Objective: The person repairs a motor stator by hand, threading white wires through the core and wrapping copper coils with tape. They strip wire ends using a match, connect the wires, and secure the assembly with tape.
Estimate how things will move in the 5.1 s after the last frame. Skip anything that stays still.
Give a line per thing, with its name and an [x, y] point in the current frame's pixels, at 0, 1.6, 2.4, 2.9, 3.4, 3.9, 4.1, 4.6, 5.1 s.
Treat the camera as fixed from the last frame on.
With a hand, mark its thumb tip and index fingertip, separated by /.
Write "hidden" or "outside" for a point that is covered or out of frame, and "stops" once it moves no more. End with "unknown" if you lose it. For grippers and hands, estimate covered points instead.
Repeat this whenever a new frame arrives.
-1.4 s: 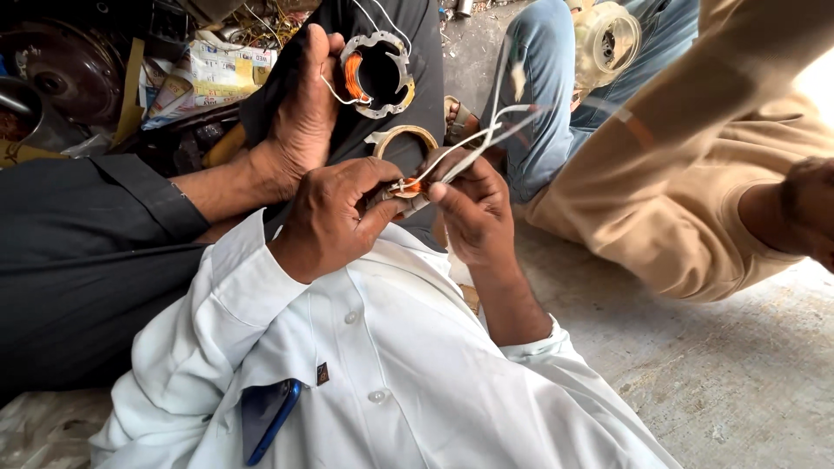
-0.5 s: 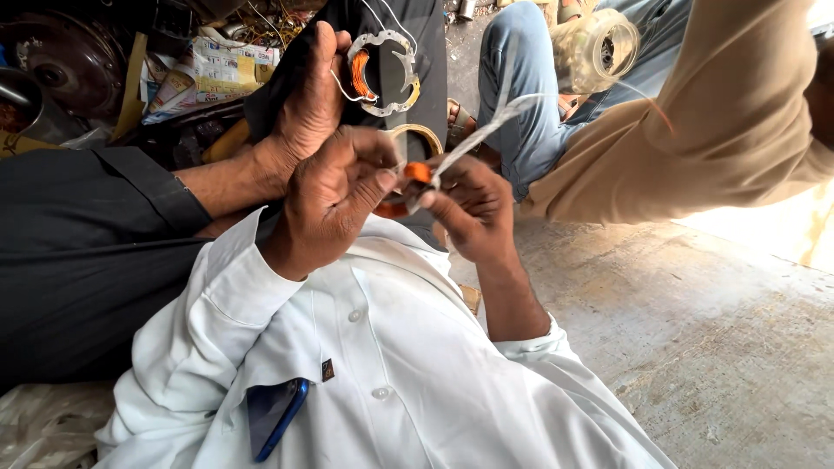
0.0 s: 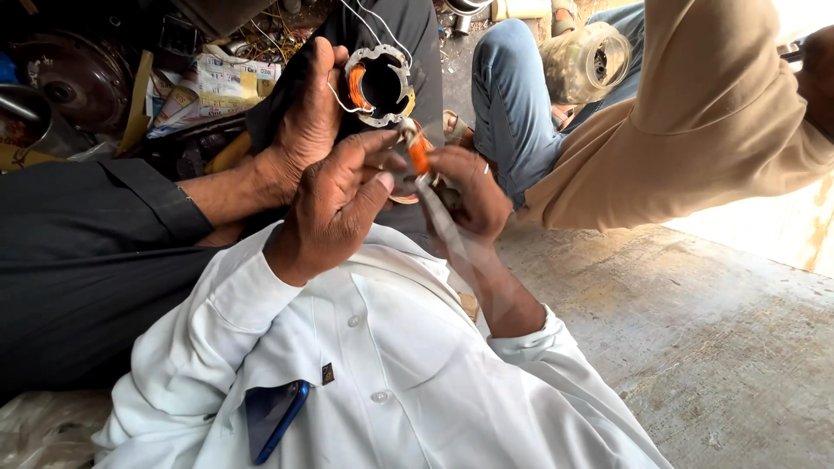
taped copper coil with white leads: [416, 159] [511, 104] [496, 119] [486, 146] [492, 149] [448, 155] [357, 125] [369, 93] [382, 89]
metal stator core with copper winding: [379, 86] hidden hidden [404, 49] [398, 53] [378, 66] [378, 66] [378, 66] [401, 50]
left hand: [391, 180]/[400, 137] [387, 91]/[436, 86] unknown
right hand: [412, 183]/[428, 163] [514, 123]/[527, 116] [505, 139]/[513, 132] [501, 156]/[502, 147] [499, 171]/[507, 154] [449, 190]/[464, 167] [347, 187]/[364, 164] [483, 85]/[483, 55] [410, 136]/[395, 34]

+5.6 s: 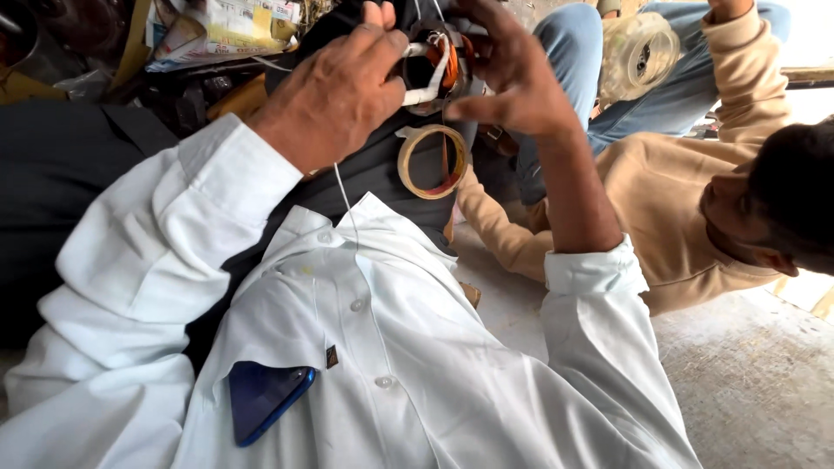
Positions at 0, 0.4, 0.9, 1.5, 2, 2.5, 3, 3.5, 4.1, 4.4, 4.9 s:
taped copper coil with white leads: [417, 73] [404, 76] [409, 77] [451, 174] [392, 146] [404, 144] [391, 178] [396, 185] [399, 176] [389, 165] [399, 161]
metal stator core with copper winding: [439, 68] [417, 79] [407, 91] [484, 177] [370, 201] [341, 194] [267, 214] [264, 208] [276, 211] [261, 205] [290, 197]
left hand: [382, 92]/[372, 90] [376, 96]/[373, 95] [421, 145]/[416, 14] [441, 185]/[483, 122] [353, 187]/[358, 121] [351, 224]/[345, 202] [379, 204]/[360, 180] [374, 204]/[361, 181] [371, 197]/[355, 186] [360, 178]/[355, 169] [379, 178]/[362, 164]
right hand: [444, 111]/[452, 9] [460, 64]/[448, 49] [458, 85]/[452, 59] [512, 147]/[469, 95] [487, 165]/[418, 92] [470, 167]/[439, 90] [438, 204]/[420, 114] [421, 190]/[424, 111] [415, 187]/[420, 123] [413, 177]/[410, 123] [419, 168]/[416, 122]

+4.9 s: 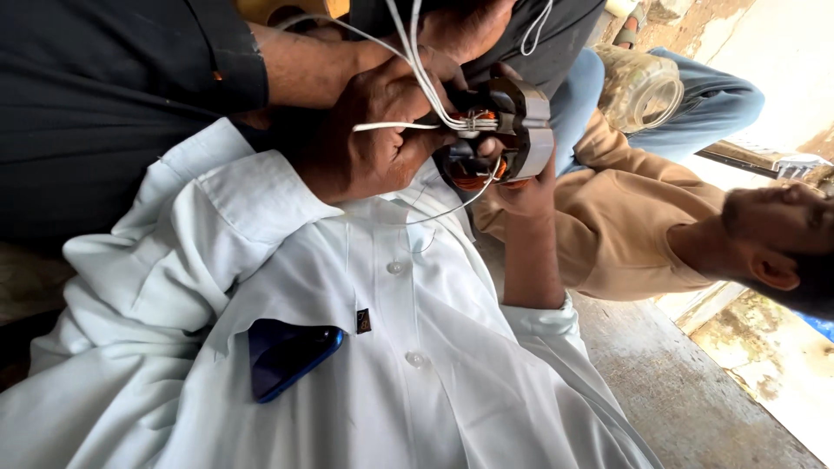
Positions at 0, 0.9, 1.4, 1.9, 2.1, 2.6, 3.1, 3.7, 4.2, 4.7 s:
taped copper coil with white leads: [478, 122] [451, 119] [490, 119] [503, 135] [499, 112] [461, 124] [463, 125] [491, 108] [469, 91] [476, 43]
metal stator core with copper winding: [503, 132] [493, 121] [446, 113] [467, 126] [465, 114] [496, 132] [498, 136] [456, 104] [424, 74] [434, 44]
left hand: [459, 134]/[450, 112] [451, 133]/[441, 96] [421, 124]/[425, 102] [454, 123]/[457, 96] [438, 107]/[442, 81] [440, 134]/[453, 99] [452, 144]/[444, 121] [460, 119]/[461, 37] [420, 77]/[404, 51] [401, 9]/[408, 1]
right hand: [486, 137]/[502, 87] [508, 177]/[515, 91] [477, 172]/[507, 89] [475, 155]/[504, 96] [474, 141]/[485, 84] [478, 150]/[492, 102] [478, 157]/[494, 90] [477, 118]/[483, 59] [464, 112]/[480, 57] [462, 70]/[486, 25]

